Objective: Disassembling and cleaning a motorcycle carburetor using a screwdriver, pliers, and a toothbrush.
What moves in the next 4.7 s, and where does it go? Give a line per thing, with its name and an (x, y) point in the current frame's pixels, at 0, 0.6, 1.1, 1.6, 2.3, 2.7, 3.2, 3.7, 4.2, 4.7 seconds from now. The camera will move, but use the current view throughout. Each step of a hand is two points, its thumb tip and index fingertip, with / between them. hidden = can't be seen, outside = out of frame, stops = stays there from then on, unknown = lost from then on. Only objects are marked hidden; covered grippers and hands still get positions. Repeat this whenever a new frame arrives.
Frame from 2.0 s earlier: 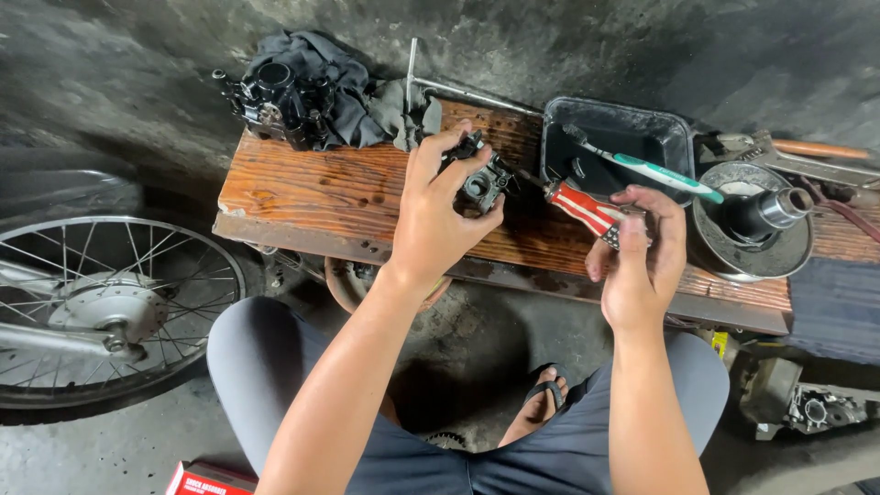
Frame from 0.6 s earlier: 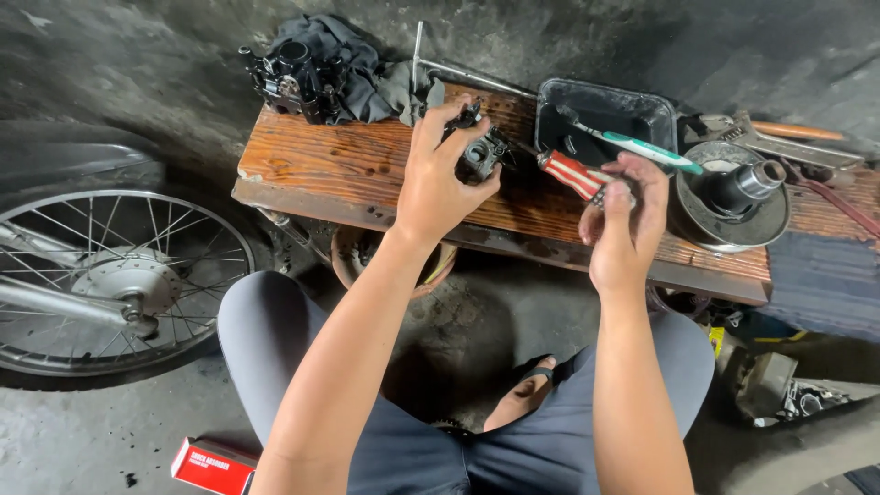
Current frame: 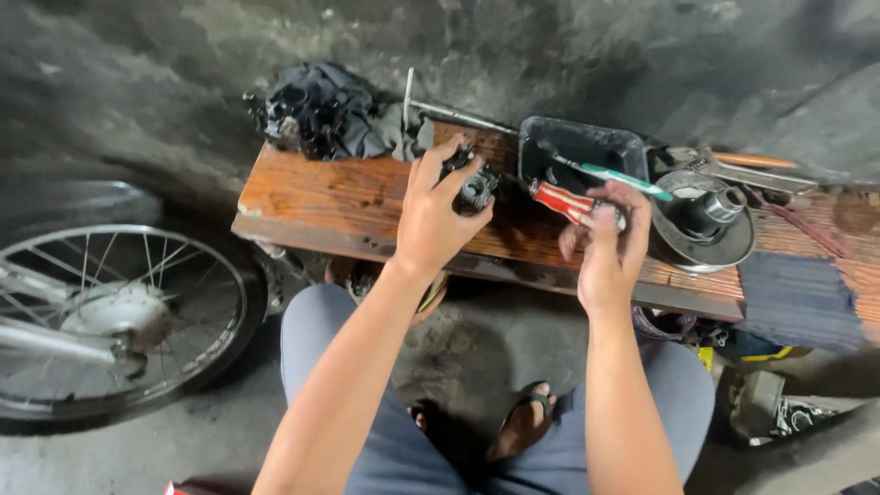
right hand: (609, 207)/(614, 186) (566, 220)/(612, 185) (581, 220)/(610, 189) (588, 212)/(603, 183) (581, 217)/(605, 190) (610, 215)/(618, 189) (575, 225)/(617, 187) (593, 216)/(613, 189) (578, 222)/(616, 185) (586, 220)/(611, 192)

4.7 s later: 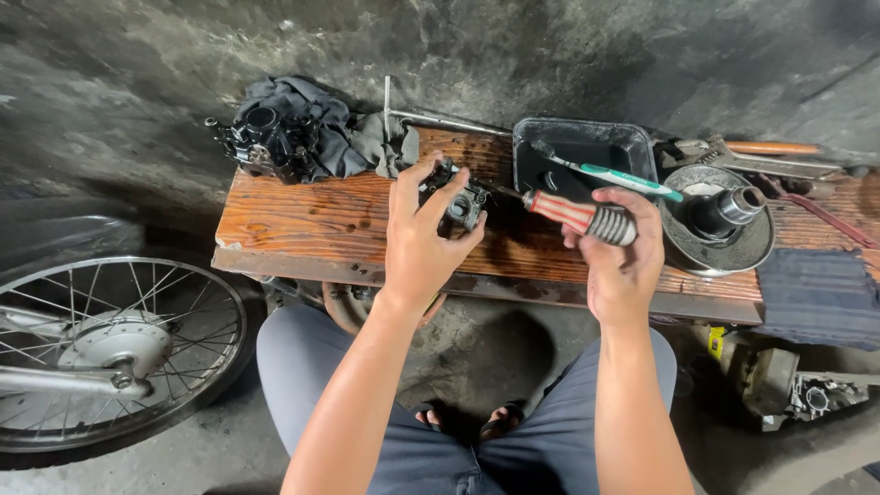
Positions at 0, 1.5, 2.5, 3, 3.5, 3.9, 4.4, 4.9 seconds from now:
metal carburetor body: (455, 203) (452, 198) (451, 199) (450, 201) (439, 196) (441, 195) (436, 193) (450, 166)
American flag handled screwdriver: (560, 210) (555, 246) (535, 246) (535, 246) (535, 246) (535, 246) (553, 245) (558, 241)
grey carburetor float bowl: (476, 198) (471, 195) hidden hidden hidden hidden (461, 187) (471, 163)
left hand: (483, 210)/(469, 170) (478, 210)/(453, 161) (477, 218)/(429, 144) (474, 217)/(428, 145) (469, 204)/(446, 170) (470, 204)/(443, 172) (453, 197)/(446, 168) (480, 174)/(464, 134)
right hand: (590, 231)/(616, 199) (567, 264)/(577, 242) (478, 175)/(482, 176) (484, 187)/(483, 180) (508, 171)/(495, 169) (506, 172)/(497, 161) (568, 264)/(580, 239) (571, 258)/(582, 230)

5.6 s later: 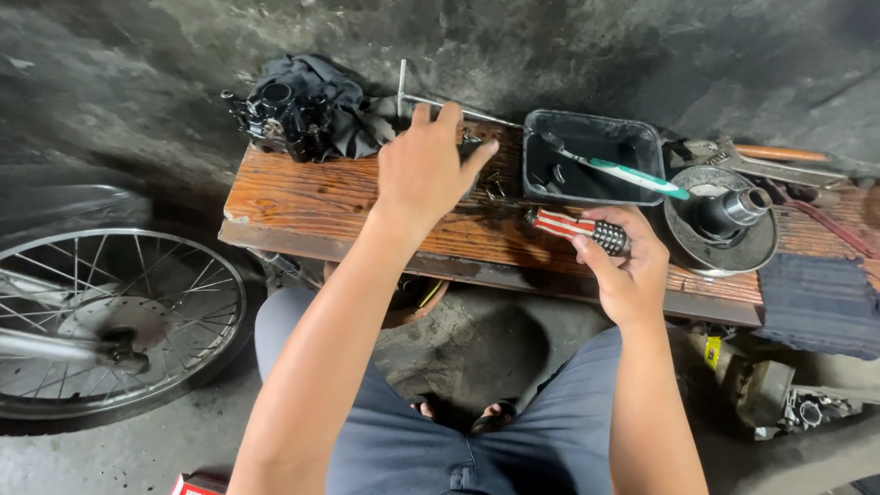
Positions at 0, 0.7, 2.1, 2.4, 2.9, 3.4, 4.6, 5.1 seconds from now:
metal carburetor body: (469, 147) (457, 162) (466, 167) stops
left hand: (484, 148)/(453, 126) (487, 188)/(467, 128) (484, 203)/(471, 148) stops
right hand: (577, 235)/(588, 217) (586, 224)/(593, 210) (569, 219)/(573, 211) (594, 230)/(587, 216) (566, 232)/(600, 210) (609, 223)/(608, 193) (567, 237)/(600, 200) (593, 228)/(609, 195)

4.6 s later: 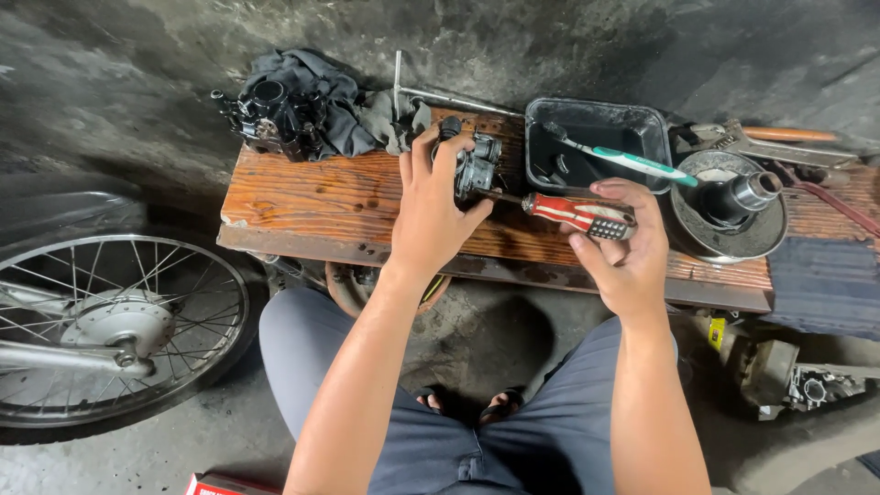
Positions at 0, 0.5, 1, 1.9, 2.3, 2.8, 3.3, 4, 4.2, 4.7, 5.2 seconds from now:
metal carburetor body: (467, 164) (469, 166) (469, 165) (468, 165) (468, 167) (467, 168) (465, 162) (461, 166) (461, 166) (459, 167) (440, 165)
American flag handled screwdriver: (558, 210) (563, 206) (562, 210) (574, 213) stops
grey carburetor float bowl: (487, 159) (487, 161) (487, 161) (488, 160) (487, 162) (485, 161) (486, 152) (482, 153) (483, 152) (477, 159) (461, 158)
left hand: (486, 201)/(469, 146) (487, 199)/(470, 145) (487, 201)/(469, 146) (489, 198)/(469, 141) (488, 204)/(471, 140) (486, 200)/(468, 141) (485, 201)/(467, 142) (473, 203)/(466, 141) (475, 204)/(464, 143) (483, 201)/(462, 143) (479, 188)/(439, 146)
right hand: (571, 233)/(602, 194) (597, 223)/(612, 189) (609, 215)/(616, 181) (610, 221)/(617, 202) (607, 231)/(610, 218) (597, 227)/(605, 218) (483, 187)/(479, 180) (477, 188)/(477, 189) (480, 188)/(481, 191) (518, 168)/(517, 168) (496, 153)/(493, 142)

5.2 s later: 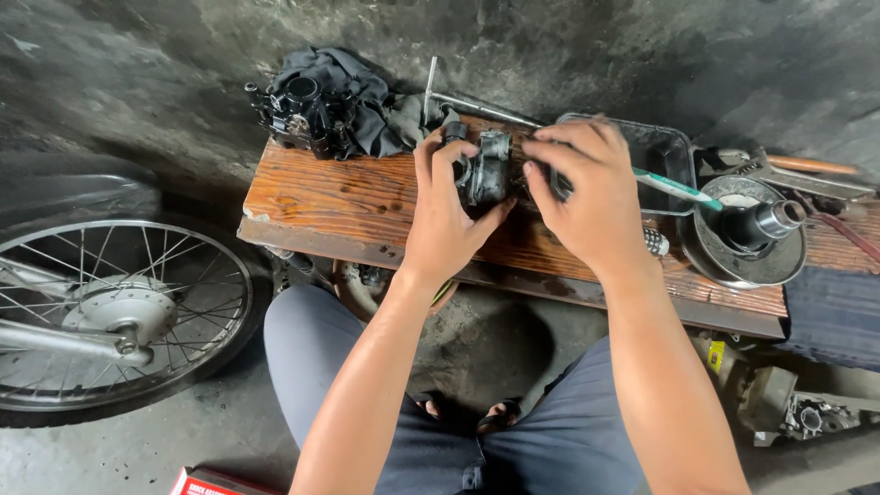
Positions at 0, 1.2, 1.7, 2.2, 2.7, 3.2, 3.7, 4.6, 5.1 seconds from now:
metal carburetor body: (472, 170) (472, 168) (479, 172) (494, 176) (490, 177) (485, 177) (496, 183) (514, 176) (520, 174)
grey carburetor float bowl: (495, 165) (568, 151) (621, 146) stops
left hand: (508, 196)/(473, 151) (503, 200)/(464, 146) (500, 202)/(471, 151) (520, 206)/(487, 160) (510, 208)/(492, 166) (510, 206)/(486, 167) (512, 215)/(495, 168) (525, 205)/(512, 144) (526, 206)/(521, 138)
right hand: (529, 162)/(526, 151) (548, 185)/(601, 109) (614, 161)/(648, 144) (635, 153)/(644, 139) (504, 210)/(513, 175) (502, 202)/(507, 176) (594, 189)/(607, 167) (806, 180)/(808, 170) (821, 190)/(843, 183)

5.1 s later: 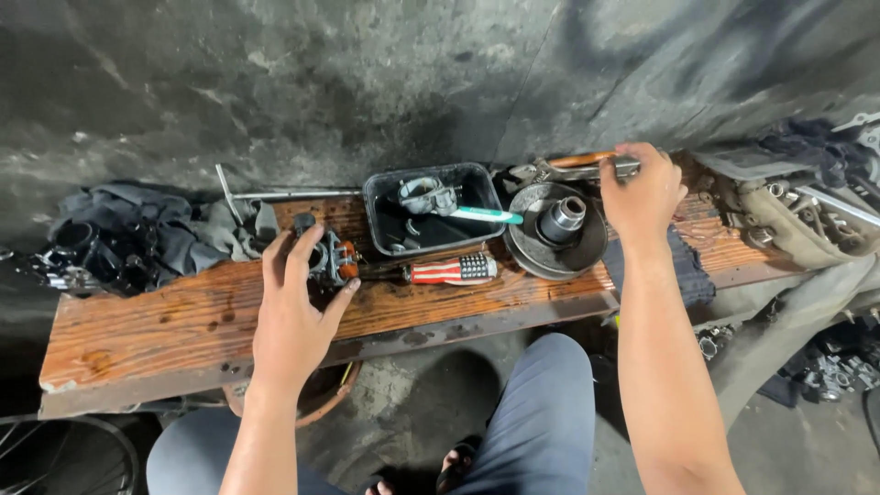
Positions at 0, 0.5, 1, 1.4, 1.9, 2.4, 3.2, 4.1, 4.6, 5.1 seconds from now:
metal carburetor body: (329, 257) (330, 259) (330, 259) (330, 259) (330, 259) (330, 259) (330, 259) (291, 269) (298, 279) (301, 283)
orange-handled pincer pliers: (567, 162) (571, 162) (567, 155) (568, 160) (586, 133) (489, 144) (351, 271) (399, 326) (393, 356) (386, 364)
left hand: (351, 281)/(316, 223) (366, 279)/(313, 219) (510, 199)/(512, 170) (502, 184)/(503, 172) (537, 134)/(540, 109) (443, 129)/(438, 83) (320, 245)/(324, 223) (317, 297)/(274, 224) (331, 292)/(280, 241) (343, 296)/(313, 276)
right hand: (605, 165)/(618, 154) (609, 156)/(626, 151) (633, 128)/(625, 136) (627, 133)/(623, 136) (676, 111)/(660, 112) (580, 141)/(597, 110) (365, 302)/(392, 233) (390, 340)/(366, 327) (404, 381)/(363, 367) (406, 395)/(363, 385)

